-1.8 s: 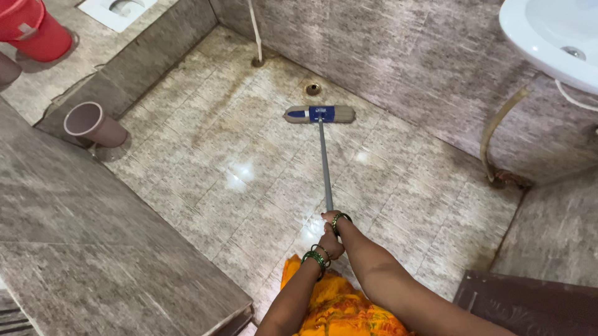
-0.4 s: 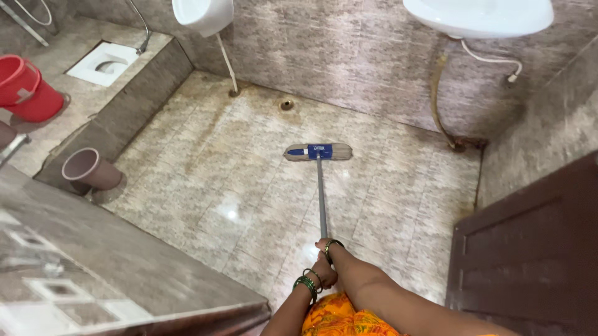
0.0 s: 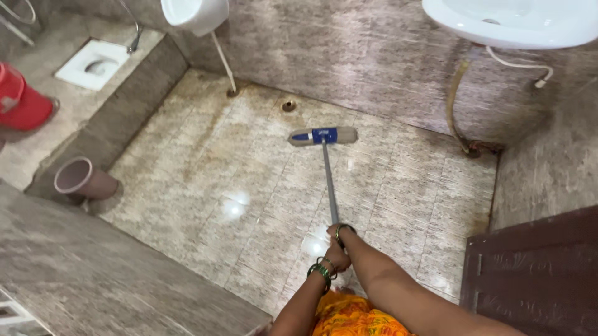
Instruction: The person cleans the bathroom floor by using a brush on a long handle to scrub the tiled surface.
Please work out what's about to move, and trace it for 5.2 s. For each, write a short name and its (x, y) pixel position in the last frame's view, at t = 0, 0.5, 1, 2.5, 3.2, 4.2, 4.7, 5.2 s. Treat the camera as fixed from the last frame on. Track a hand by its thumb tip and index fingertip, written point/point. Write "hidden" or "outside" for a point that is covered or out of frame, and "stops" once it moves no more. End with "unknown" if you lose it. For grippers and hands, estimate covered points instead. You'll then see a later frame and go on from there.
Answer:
blue flat mop with long grey handle: (324, 142) (324, 159) (317, 219) (310, 163) (319, 228) (274, 134) (285, 158) (291, 194)
left hand: (350, 259)/(328, 236) (356, 274)/(333, 251) (382, 323)/(352, 299) (369, 249)/(345, 241) (396, 334)/(366, 320) (345, 207)/(325, 204) (362, 236)/(340, 230) (376, 261)/(354, 258)
right hand: (325, 229)/(331, 237) (332, 247)/(339, 255) (349, 308)/(357, 318) (340, 239)/(348, 242) (354, 311)/(363, 319) (323, 210)/(327, 210) (333, 237)/(341, 234) (343, 265)/(351, 264)

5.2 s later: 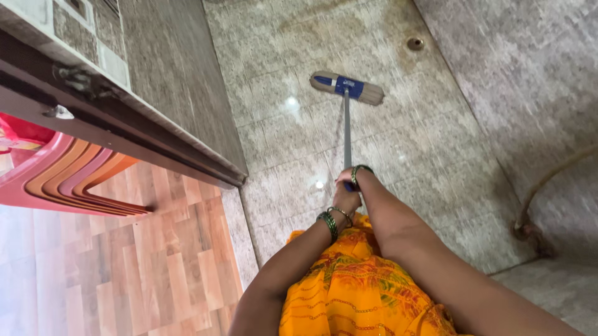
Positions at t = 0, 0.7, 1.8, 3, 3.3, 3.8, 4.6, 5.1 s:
blue flat mop with long grey handle: (347, 92) (352, 11) (360, 59) (346, 15) (352, 39) (354, 54) (339, 22) (358, 79)
left hand: (359, 198)/(344, 183) (386, 119)/(366, 110) (418, 140)/(393, 140) (409, 84)/(389, 87) (423, 103)/(405, 107) (436, 111)/(414, 119) (425, 97)/(401, 98) (464, 142)/(437, 144)
right hand: (330, 181)/(336, 187) (358, 113)/(364, 117) (381, 146)/(388, 150) (375, 94)/(382, 100) (384, 117)/(389, 119) (400, 126)/(406, 126) (394, 103)/(401, 103) (418, 148)/(423, 146)

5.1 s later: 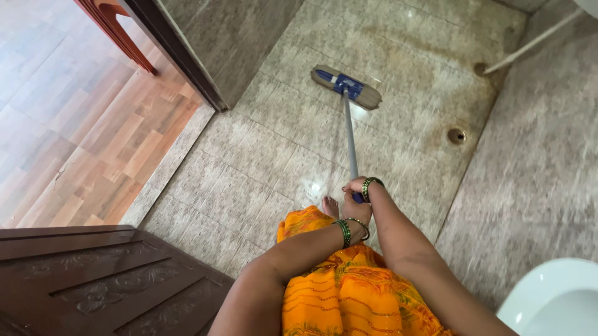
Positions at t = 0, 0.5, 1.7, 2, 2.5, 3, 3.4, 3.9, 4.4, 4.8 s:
blue flat mop with long grey handle: (346, 92) (347, 93) (355, 84) (345, 100) (362, 47) (368, 13) (360, 37) (342, 67) (357, 24) outside
left hand: (367, 214)/(352, 198) (380, 213)/(355, 196) (371, 198)/(345, 184) (359, 213)/(338, 198) (364, 168)/(345, 151) (363, 130)/(348, 116) (350, 155)/(331, 134) (326, 177)/(314, 163) (321, 137)/(312, 111) (346, 88)/(338, 71)
right hand: (341, 189)/(348, 194) (347, 194)/(354, 197) (337, 186)/(345, 182) (331, 192)/(334, 197) (341, 145)/(343, 152) (343, 113)/(350, 118) (327, 135)/(331, 140) (306, 152)/(308, 161) (311, 113)/(310, 121) (331, 78)/(335, 88)

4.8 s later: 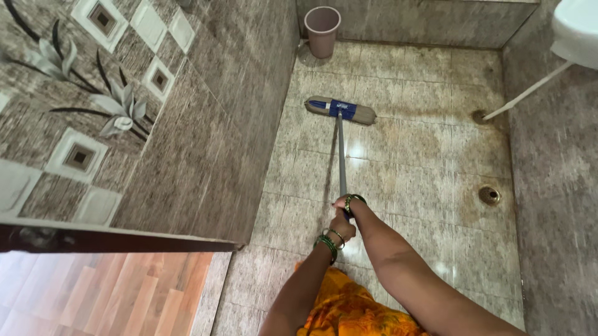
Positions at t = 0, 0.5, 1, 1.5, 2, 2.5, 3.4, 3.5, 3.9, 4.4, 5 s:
blue flat mop with long grey handle: (340, 115) (337, 139) (328, 193) (342, 155) (354, 105) (349, 121) (341, 157) (347, 146) (363, 88) (358, 106) (341, 160)
left hand: (351, 230)/(334, 208) (347, 271)/(328, 243) (331, 318)/(316, 297) (336, 284)/(321, 257) (358, 217)/(346, 198) (341, 247)/(332, 224) (337, 288)/(326, 267) (341, 274)/(331, 253) (363, 185)/(355, 172) (355, 223)/(342, 208) (342, 282)/(330, 256)
right hand: (327, 205)/(334, 212) (320, 241)/(325, 248) (305, 285)/(307, 297) (316, 248)/(317, 259) (335, 192)/(342, 200) (323, 215)/(331, 223) (315, 253)/(321, 261) (321, 241)/(328, 247) (343, 162)/(351, 164) (338, 192)/(351, 187) (321, 238)/(327, 244)

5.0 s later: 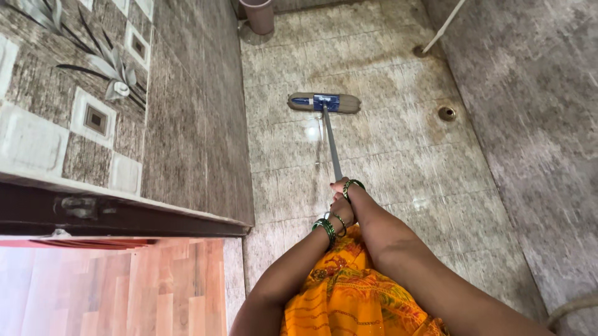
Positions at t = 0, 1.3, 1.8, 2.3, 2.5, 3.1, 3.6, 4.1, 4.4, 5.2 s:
blue flat mop with long grey handle: (324, 107) (332, 24) (332, 78) (331, 73) (332, 45) (334, 7) (336, 56) (338, 67) (336, 29) outside
left hand: (359, 214)/(340, 199) (363, 116)/(346, 109) (359, 174)/(343, 170) (360, 173)/(342, 164) (363, 142)/(344, 135) (365, 100)/(349, 94) (366, 151)/(354, 150) (364, 153)/(351, 154) (362, 118)/(347, 115) (367, 83)/(352, 81)
right hand: (328, 184)/(333, 189) (329, 121)/(333, 129) (330, 164)/(335, 172) (332, 157)/(338, 165) (335, 127)/(341, 134) (336, 96)/(343, 101) (342, 145)/(350, 150) (341, 148)/(350, 152) (338, 109)/(348, 112) (341, 83)/(351, 85)

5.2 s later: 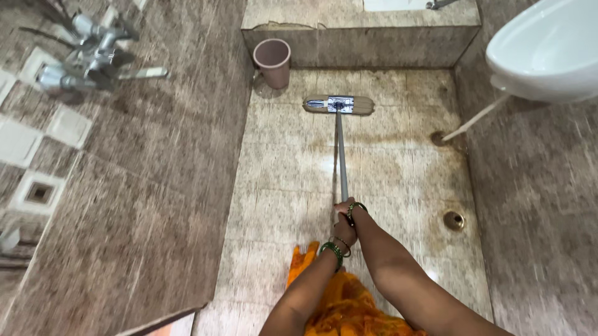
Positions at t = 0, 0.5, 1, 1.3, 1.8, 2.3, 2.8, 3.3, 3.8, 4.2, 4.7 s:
blue flat mop with long grey handle: (338, 109) (332, 164) (342, 113) (350, 65) (346, 58) (328, 149) (330, 163) (345, 79) (351, 74) (350, 136) (346, 183)
left hand: (359, 221)/(344, 209) (353, 278)/(330, 261) (359, 215)/(344, 205) (366, 153)/(352, 149) (363, 158)/(348, 152) (334, 264)/(322, 256) (336, 280)/(326, 275) (355, 179)/(353, 184) (372, 180)/(359, 172) (364, 256)/(352, 243) (344, 301)/(338, 292)
right hand: (331, 206)/(345, 206) (322, 256)/(328, 266) (326, 203)/(334, 212) (337, 146)/(345, 155) (335, 151)/(344, 160) (308, 249)/(318, 257) (308, 255)/(317, 264) (332, 165)/(341, 174) (345, 169)/(354, 177) (335, 232)/(342, 241) (326, 270)/(341, 272)

